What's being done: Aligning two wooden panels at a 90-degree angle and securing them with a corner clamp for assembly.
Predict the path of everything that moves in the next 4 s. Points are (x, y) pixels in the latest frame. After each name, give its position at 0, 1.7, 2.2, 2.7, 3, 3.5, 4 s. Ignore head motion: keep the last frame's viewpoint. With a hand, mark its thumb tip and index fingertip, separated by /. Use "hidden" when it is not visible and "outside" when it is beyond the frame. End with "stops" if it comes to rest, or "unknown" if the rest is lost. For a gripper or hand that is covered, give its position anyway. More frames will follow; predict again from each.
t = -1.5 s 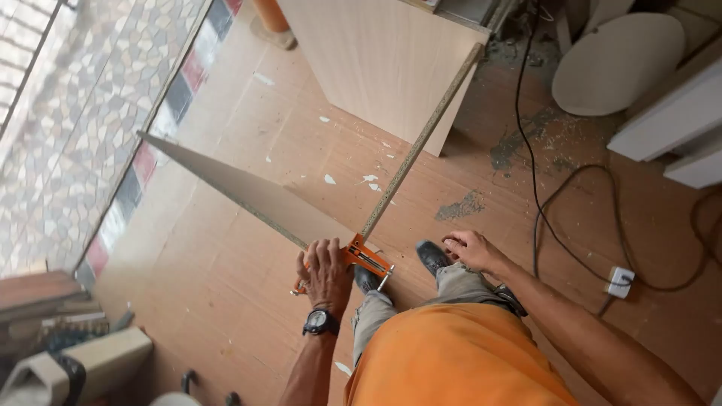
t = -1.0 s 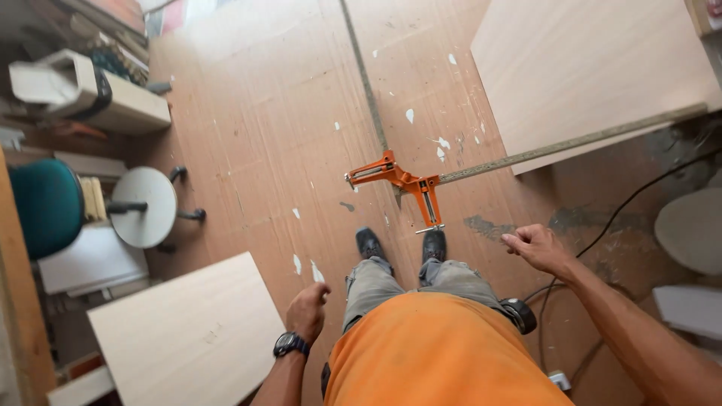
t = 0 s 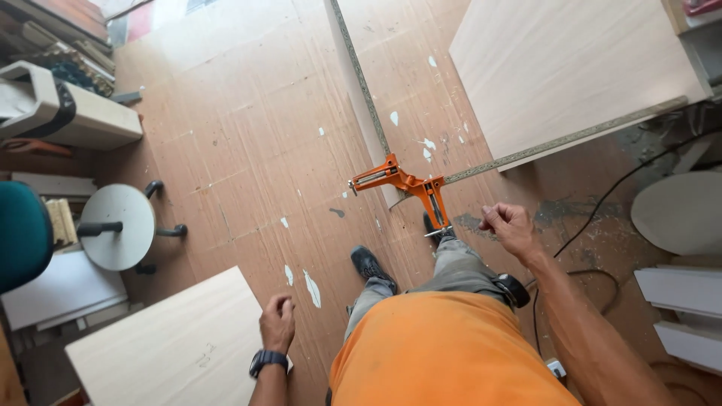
left hand: (287, 301)/(291, 297) (363, 232)/(363, 227) unknown
right hand: (483, 209)/(482, 226) (427, 190)/(424, 177) (378, 177)/(379, 176) (292, 234)/(303, 232) (270, 213)/(280, 212) (128, 153)/(140, 153) (104, 131)/(117, 133)

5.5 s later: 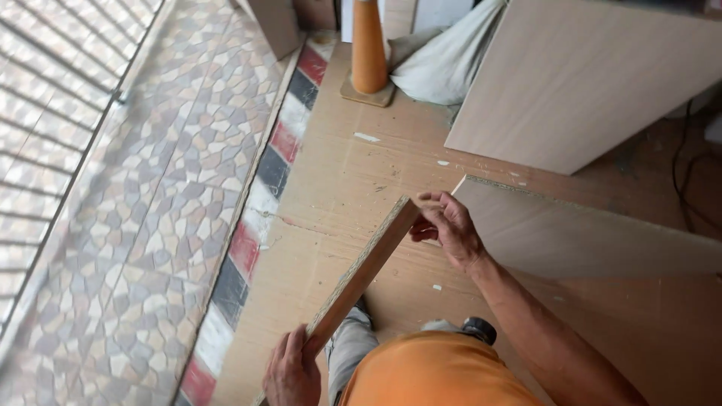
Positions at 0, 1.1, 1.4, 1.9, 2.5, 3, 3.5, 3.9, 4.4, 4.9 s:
long narrow wooden strip: (344, 295) (506, 70) (510, 99) (511, 81) (506, 85) (506, 83) (508, 88) (503, 92) (506, 85) (500, 88)
left hand: (313, 339)/(306, 326) (488, 54)/(501, 27) (470, 138)/(473, 131) (504, 182)/(491, 158) (491, 180)/(484, 157) (486, 190)/(484, 180) (482, 196)/(479, 190) (484, 195)/(477, 192) (489, 192)/(482, 184) (489, 190)/(474, 172)
right hand: (422, 210)/(418, 199) (497, 120)/(502, 108) (502, 126)/(521, 118) (515, 122)/(512, 100) (498, 120)/(506, 115) (495, 127)/(507, 117) (498, 126)/(508, 119) (493, 134)/(504, 127) (493, 124)/(504, 117) (483, 141)/(499, 134)

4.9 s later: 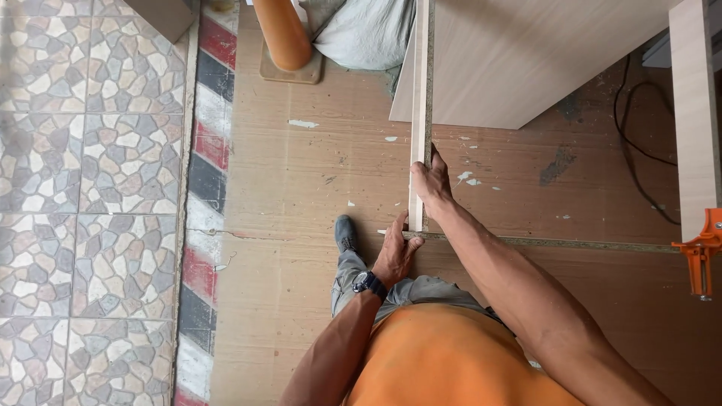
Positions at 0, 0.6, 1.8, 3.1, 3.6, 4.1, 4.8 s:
left hand: (424, 237)/(407, 211) (426, 234)/(407, 207) (412, 234)/(402, 208) (409, 234)/(406, 222) (412, 234)/(407, 222) (422, 229)/(404, 223) (422, 227)/(403, 221)
right hand: (412, 171)/(430, 151) (418, 166)/(426, 152) (412, 166)/(420, 151) (412, 161)/(414, 149) (413, 169)/(417, 154) (414, 156)/(414, 147) (413, 160)/(418, 141)

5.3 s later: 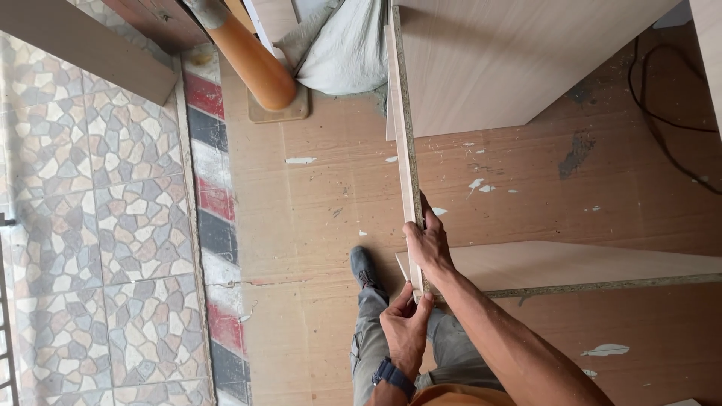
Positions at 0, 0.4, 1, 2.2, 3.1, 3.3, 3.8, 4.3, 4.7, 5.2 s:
long narrow wooden strip: (405, 149) (406, 149) (406, 165) (412, 166) (413, 164) (413, 163) (414, 162) (417, 166) stops
right hand: (413, 228)/(405, 203) (414, 231)/(407, 209) (407, 227)/(410, 207) (409, 230)/(415, 201) (408, 227)/(410, 216) (409, 227)/(413, 211) (415, 231)/(421, 207) (420, 221)/(415, 198) (422, 220)/(421, 185) (421, 219)/(414, 191)

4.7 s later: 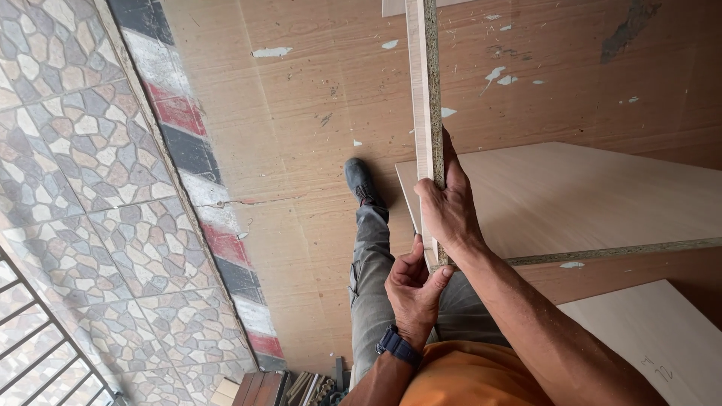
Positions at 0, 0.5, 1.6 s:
right hand: (430, 187)/(430, 128) (429, 186)/(419, 139) (427, 189)/(418, 138)

